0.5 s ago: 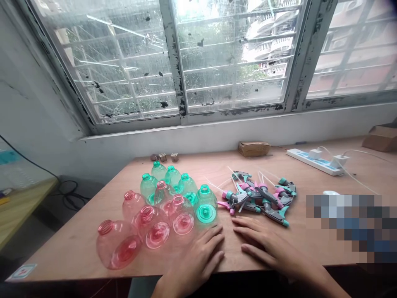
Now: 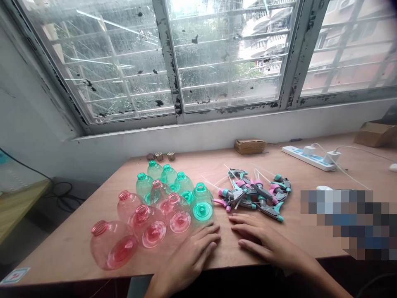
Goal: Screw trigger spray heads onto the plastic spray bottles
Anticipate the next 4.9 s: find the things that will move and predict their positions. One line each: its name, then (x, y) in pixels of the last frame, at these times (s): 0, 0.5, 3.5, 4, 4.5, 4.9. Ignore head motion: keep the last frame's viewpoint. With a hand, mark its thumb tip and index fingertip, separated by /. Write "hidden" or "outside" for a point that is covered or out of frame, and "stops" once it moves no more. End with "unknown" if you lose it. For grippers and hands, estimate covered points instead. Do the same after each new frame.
green plastic bottle: (202, 204) (202, 204) (243, 232) (244, 234) (243, 232) (229, 236)
gray and teal trigger spray head: hidden hidden (280, 230) (281, 231) (281, 229) (274, 236)
right hand: (241, 245)/(230, 232) (243, 244)/(232, 234) (267, 226)/(262, 223) (267, 224)/(261, 222) (267, 223)/(261, 222) (257, 241)/(255, 231)

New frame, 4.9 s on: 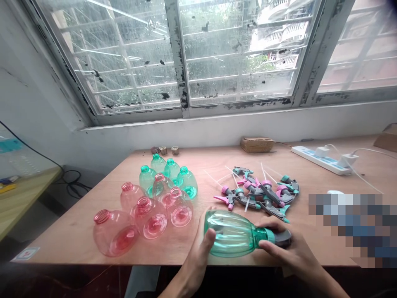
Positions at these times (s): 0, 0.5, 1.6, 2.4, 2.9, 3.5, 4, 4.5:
green plastic bottle: (230, 234) (226, 234) (225, 247) (182, 231) (183, 194) (184, 192) (183, 196) (181, 209)
gray and teal trigger spray head: (277, 238) (267, 236) (266, 244) (255, 209) (248, 200) (240, 201) (243, 207) (250, 202)
left hand: (209, 227)/(215, 210) (234, 260)/(211, 206) (234, 288)/(221, 221) (153, 266)/(173, 203) (161, 192)/(169, 161) (160, 175)/(170, 162) (145, 172)/(169, 156) (124, 241)/(163, 162)
right hand: (258, 241)/(256, 231) (252, 231)/(249, 228) (253, 239)/(249, 237) (233, 230)/(227, 210) (221, 214)/(223, 194) (219, 212)/(217, 195) (219, 216)/(218, 199) (225, 218)/(223, 201)

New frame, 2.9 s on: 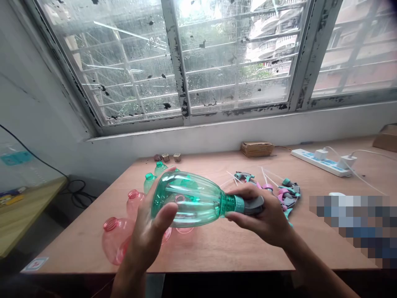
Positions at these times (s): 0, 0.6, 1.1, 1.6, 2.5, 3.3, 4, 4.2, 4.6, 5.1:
green plastic bottle: (189, 199) (189, 198) (188, 202) (188, 213) (186, 213) (189, 196) (187, 209) (185, 208) (177, 232) (183, 203)
gray and teal trigger spray head: (249, 204) (242, 205) (245, 211) (251, 206) (256, 217) (255, 213) (254, 207) (248, 223) (243, 215) (251, 219)
left hand: (170, 198)/(174, 170) (168, 183)/(175, 170) (155, 180)/(175, 165) (146, 238)/(171, 171) (121, 229)/(169, 168) (159, 220)/(163, 164) (164, 271)/(162, 168) (141, 201)/(169, 167) (152, 295)/(146, 189) (160, 205)/(166, 167)
right hand: (225, 218)/(226, 199) (222, 216)/(220, 200) (223, 221)/(221, 204) (228, 222)/(226, 206) (227, 230)/(229, 209) (227, 220)/(230, 204) (228, 221)/(227, 203) (224, 233)/(223, 212) (224, 227)/(217, 216) (223, 228)/(224, 205)

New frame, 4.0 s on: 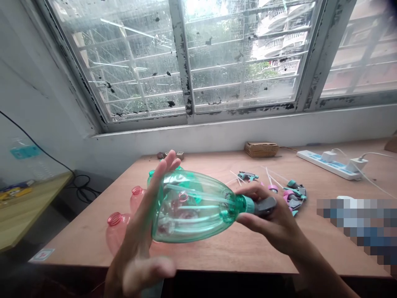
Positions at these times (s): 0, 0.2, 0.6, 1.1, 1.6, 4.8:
green plastic bottle: (193, 206) (190, 205) (183, 229) (189, 199) (187, 203) (195, 200)
gray and teal trigger spray head: (261, 206) (255, 222) (249, 214) (258, 218) (254, 219) (267, 222)
left hand: (172, 267)/(168, 163) (147, 196)/(175, 163) (159, 291)/(153, 183) (167, 200)/(172, 163) (157, 203)/(168, 161) (134, 191)/(178, 162)
right hand: (233, 219)/(232, 201) (228, 232)/(229, 210) (229, 225)/(222, 214) (228, 227)/(229, 203) (226, 227)/(227, 206) (235, 228)/(236, 206)

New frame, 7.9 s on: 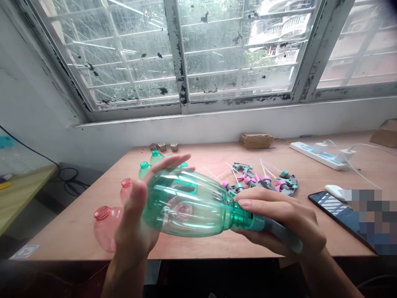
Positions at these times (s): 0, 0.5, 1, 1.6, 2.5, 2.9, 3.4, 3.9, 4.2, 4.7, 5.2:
green plastic bottle: (187, 204) (182, 211) (184, 197) (182, 199) (186, 193) (178, 199) (185, 193) (173, 218) (184, 197) (181, 194) (178, 202)
gray and teal trigger spray head: (275, 230) (265, 199) (265, 206) (265, 218) (263, 209) (260, 209) (266, 218) (256, 205) (265, 205) (252, 206) (259, 204)
right hand: (237, 230)/(239, 206) (234, 214)/(237, 192) (231, 223)/(236, 195) (231, 221)/(235, 198) (229, 216)/(234, 193) (227, 222)/(232, 198) (233, 220)/(235, 203) (227, 224)/(228, 200) (229, 216)/(235, 193) (222, 217)/(226, 198) (226, 216)/(231, 195)

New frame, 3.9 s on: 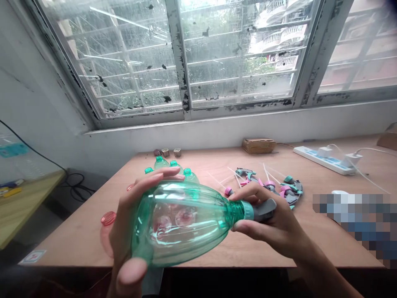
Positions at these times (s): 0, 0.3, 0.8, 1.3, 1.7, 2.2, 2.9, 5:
green plastic bottle: (181, 223) (190, 202) (187, 199) (184, 207) (187, 202) (188, 208) (190, 237) (200, 214)
gray and teal trigger spray head: (260, 211) (269, 211) (256, 211) (263, 210) (262, 214) (276, 222) (280, 214) (283, 212)
left hand: (125, 273)/(162, 179) (141, 225)/(158, 160) (146, 178)/(176, 164) (145, 191)/(169, 155) (155, 198)/(177, 166) (129, 211)/(169, 158) (160, 236)/(162, 204) (156, 219)/(170, 157)
right hand: (232, 229)/(232, 205) (233, 221)/(239, 199) (226, 222)/(230, 204) (230, 222)/(236, 201) (229, 223)/(235, 201) (238, 228)/(245, 203) (247, 234)/(248, 204) (247, 222)/(251, 194)

